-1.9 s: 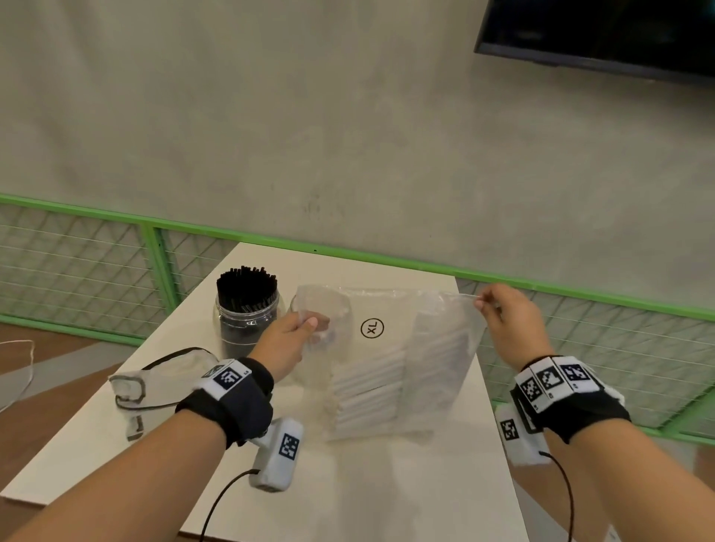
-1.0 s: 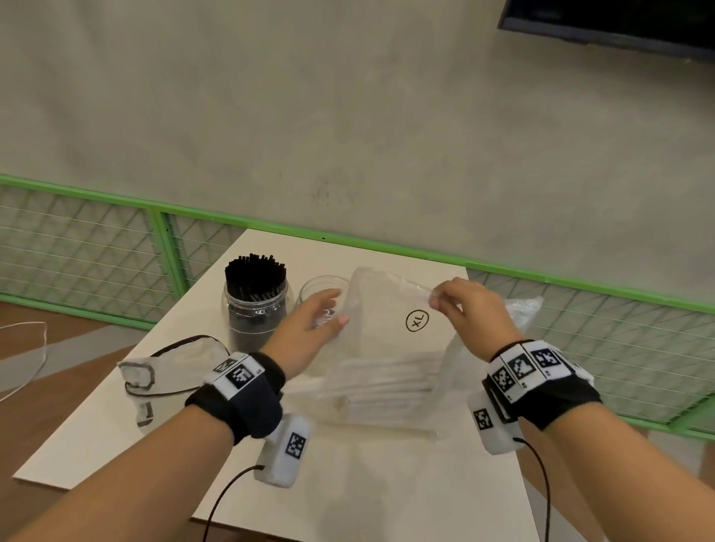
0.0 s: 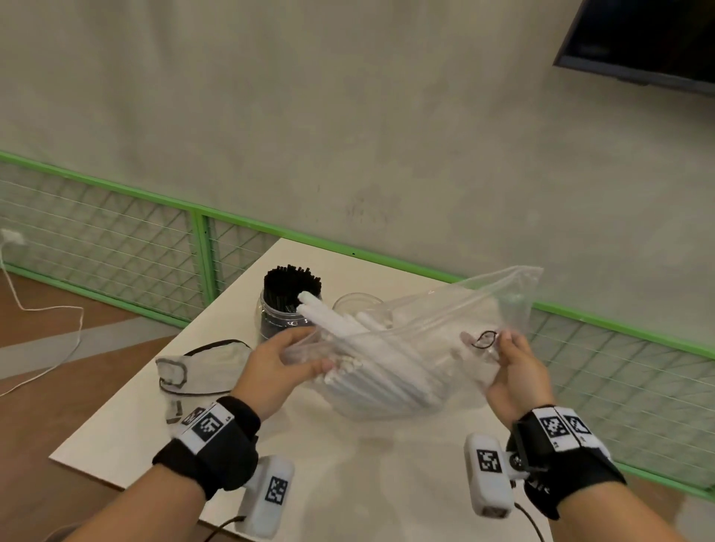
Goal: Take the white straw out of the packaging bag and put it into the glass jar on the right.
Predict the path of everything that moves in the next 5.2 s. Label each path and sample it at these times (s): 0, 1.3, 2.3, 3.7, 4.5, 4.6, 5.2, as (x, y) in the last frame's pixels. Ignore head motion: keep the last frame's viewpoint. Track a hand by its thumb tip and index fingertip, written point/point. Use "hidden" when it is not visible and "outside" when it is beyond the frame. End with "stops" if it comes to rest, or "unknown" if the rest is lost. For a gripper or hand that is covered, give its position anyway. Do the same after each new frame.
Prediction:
clear plastic packaging bag: (419, 346) (432, 397) (388, 434) (378, 430) (409, 412) (408, 410) (385, 421)
bundle of white straws: (369, 360) (375, 388) (370, 387) (370, 405) (370, 430) (368, 429) (365, 397)
left hand: (339, 365)/(320, 333) (333, 396)/(343, 392) (336, 401)/(361, 356) (343, 367)/(349, 357) (375, 374)/(389, 385) (366, 381)/(376, 379) (370, 360)/(365, 333)
right hand: (499, 331)/(499, 334) (435, 383)/(448, 404) (358, 428)/(390, 365) (369, 443)/(382, 384) (373, 455)/(388, 378) (372, 452)/(386, 381) (369, 414)/(375, 380)

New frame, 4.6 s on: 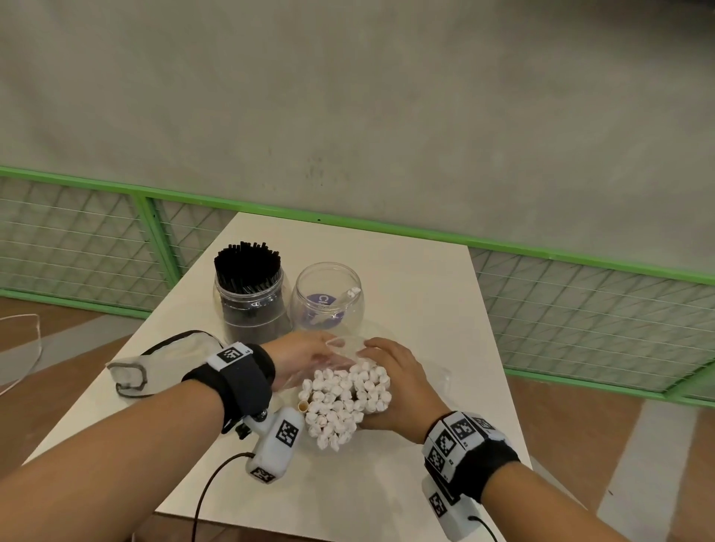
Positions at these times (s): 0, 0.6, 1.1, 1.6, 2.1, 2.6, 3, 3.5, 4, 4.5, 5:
clear plastic packaging bag: (374, 386) (350, 401) (339, 402) (339, 402) (339, 402) (339, 402) (339, 402) (339, 402) (326, 406) (251, 324) (219, 381)
bundle of white straws: (344, 402) (337, 371) (345, 363) (343, 368) (325, 372) (417, 238) (351, 261) (323, 363) (319, 368) (221, 271) (187, 333)
left hand: (337, 354)/(348, 350) (333, 336)/(328, 306) (338, 362)/(332, 319) (332, 365)/(329, 324) (313, 368)/(310, 327) (314, 358)/(310, 320) (315, 357)/(311, 317) (326, 356)/(317, 320) (304, 396)/(311, 321) (208, 295)/(208, 209) (167, 349)/(183, 293)
right hand: (350, 426)/(358, 352) (344, 388)/(346, 352) (345, 367)/(351, 332) (341, 386)/(351, 343) (359, 354)/(369, 345) (415, 206)/(430, 194) (341, 228)/(352, 218) (350, 419)/(353, 318) (357, 372)/(354, 366) (289, 283)/(280, 274) (232, 346)/(230, 334)

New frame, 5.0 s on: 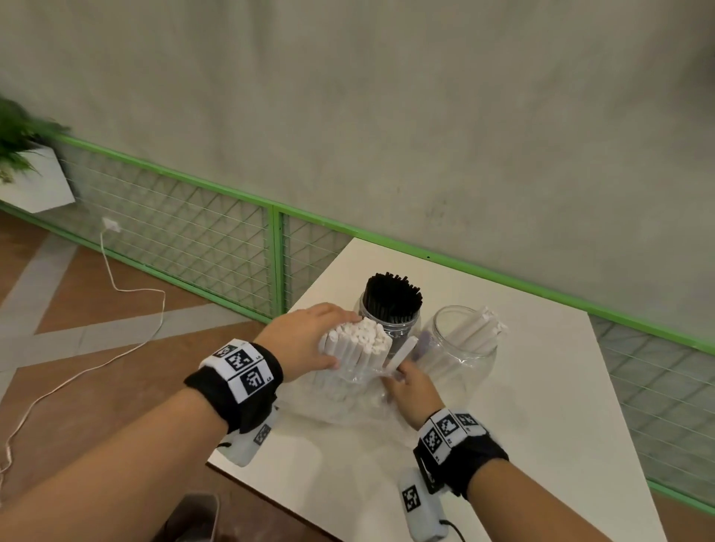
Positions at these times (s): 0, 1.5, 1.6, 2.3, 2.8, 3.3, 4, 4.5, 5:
clear plastic packaging bag: (341, 397) (412, 420) stops
bundle of white straws: (357, 352) (398, 369) (403, 369) (545, 298) (398, 378) (394, 369) (393, 369) (394, 368) (407, 366)
left hand: (340, 362)/(359, 315) (402, 384)/(416, 322) (406, 379)/(416, 342) (416, 369)/(414, 354) (413, 366)/(412, 352) (411, 363)/(410, 350) (409, 362)/(409, 349) (410, 364)/(409, 350) (420, 382)/(413, 341)
right hand: (382, 371)/(377, 359) (390, 378)/(400, 359) (395, 381)/(404, 362) (566, 268)/(568, 261) (489, 290)/(517, 278) (438, 309)/(488, 268) (462, 299)/(463, 287) (450, 340)/(449, 316) (389, 389)/(391, 357)

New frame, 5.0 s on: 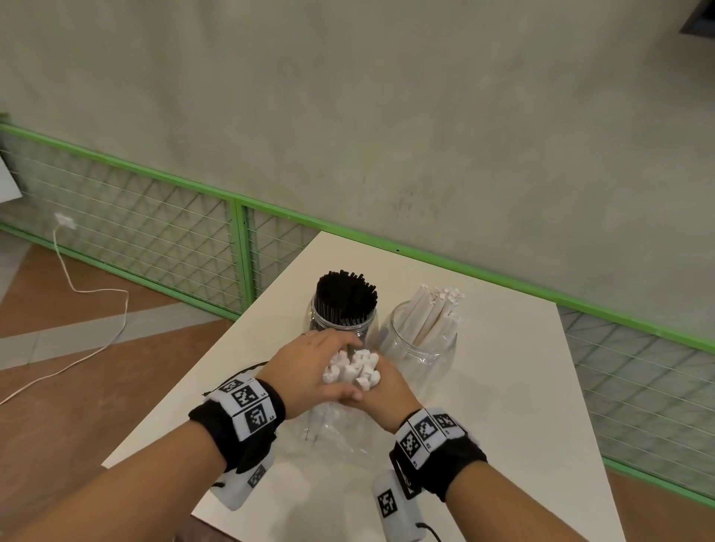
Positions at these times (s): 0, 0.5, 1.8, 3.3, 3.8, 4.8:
bundle of white straws: (351, 374) (417, 346) (312, 385) (323, 367) (326, 367) (463, 280)
left hand: (362, 393)/(359, 347) (334, 368)/(331, 360) (332, 363)/(331, 357) (340, 364)/(333, 324) (333, 366)/(329, 341) (323, 349)/(328, 340)
right hand: (329, 402)/(335, 365) (410, 319)/(413, 317) (412, 294)/(418, 274) (344, 355)/(345, 329) (313, 381)/(323, 359) (476, 241)/(480, 241)

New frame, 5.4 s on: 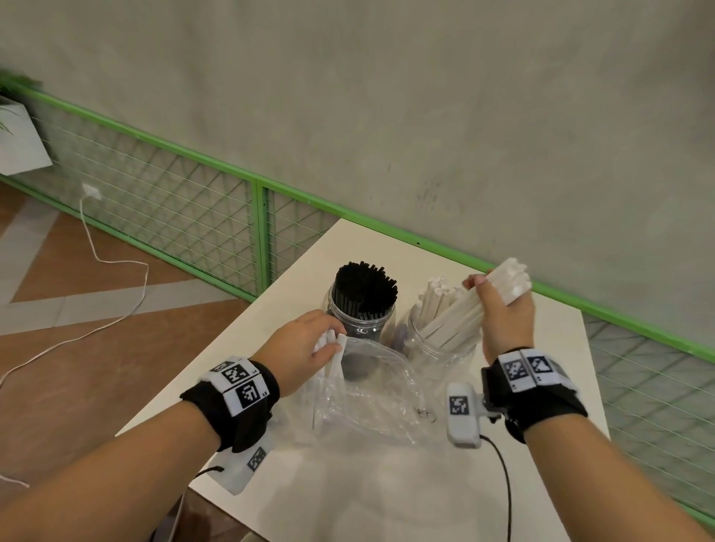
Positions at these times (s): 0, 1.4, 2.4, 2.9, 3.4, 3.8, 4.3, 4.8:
clear plastic packaging bag: (369, 397) (369, 397) (369, 397) (369, 397) (369, 397) (348, 388) (416, 414) (416, 414)
bundle of white straws: (475, 304) (328, 371) (504, 280) (320, 356) (320, 348) (325, 339) (425, 282) (522, 279)
left hand: (339, 341)/(344, 330) (342, 340)/(348, 327) (334, 345)/(344, 348) (333, 341)/(339, 344) (331, 338)/(345, 338) (338, 315)/(352, 309) (365, 307)/(350, 256) (422, 397)/(440, 339)
right hand: (480, 279)/(483, 277) (411, 316)/(410, 293) (513, 245)/(520, 243) (444, 275)/(462, 241) (418, 312)/(427, 279) (328, 369)/(348, 310) (377, 281)/(382, 287) (489, 259)/(490, 266)

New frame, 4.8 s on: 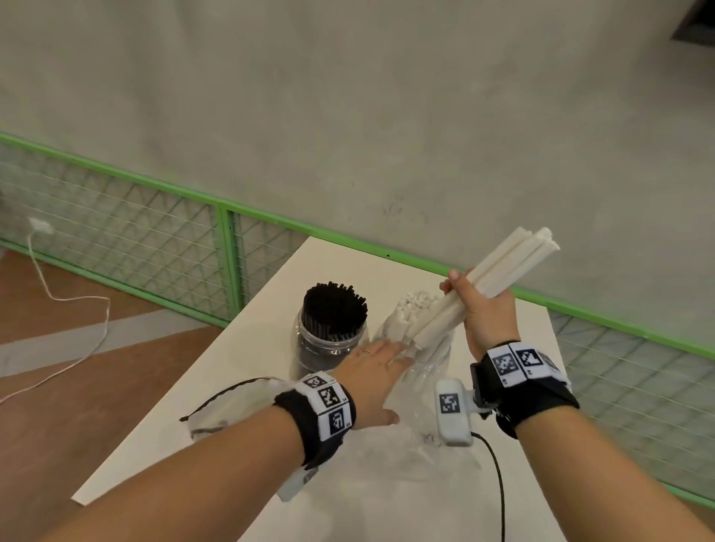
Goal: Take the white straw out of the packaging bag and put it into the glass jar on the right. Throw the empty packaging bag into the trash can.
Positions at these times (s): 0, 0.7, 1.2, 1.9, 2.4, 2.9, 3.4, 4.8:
clear plastic packaging bag: (391, 436) (391, 436) (391, 436) (391, 436) (391, 436) (395, 434) (403, 421) (412, 390)
bundle of white straws: (483, 288) (468, 293) (444, 299) (413, 328) (420, 336) stops
left hand: (399, 416)/(412, 353) (389, 413)/(410, 354) (389, 408)/(411, 354) (387, 407)/(407, 355) (406, 418)/(405, 342) (358, 396)/(372, 374) (382, 381)/(382, 370) (408, 418)/(415, 386)
right hand: (449, 272)/(451, 279) (442, 280)/(444, 283) (415, 299)/(422, 293) (417, 305)/(414, 300) (396, 330)/(414, 293) (414, 390)/(428, 318) (445, 413)/(453, 409) (409, 475)/(446, 365)

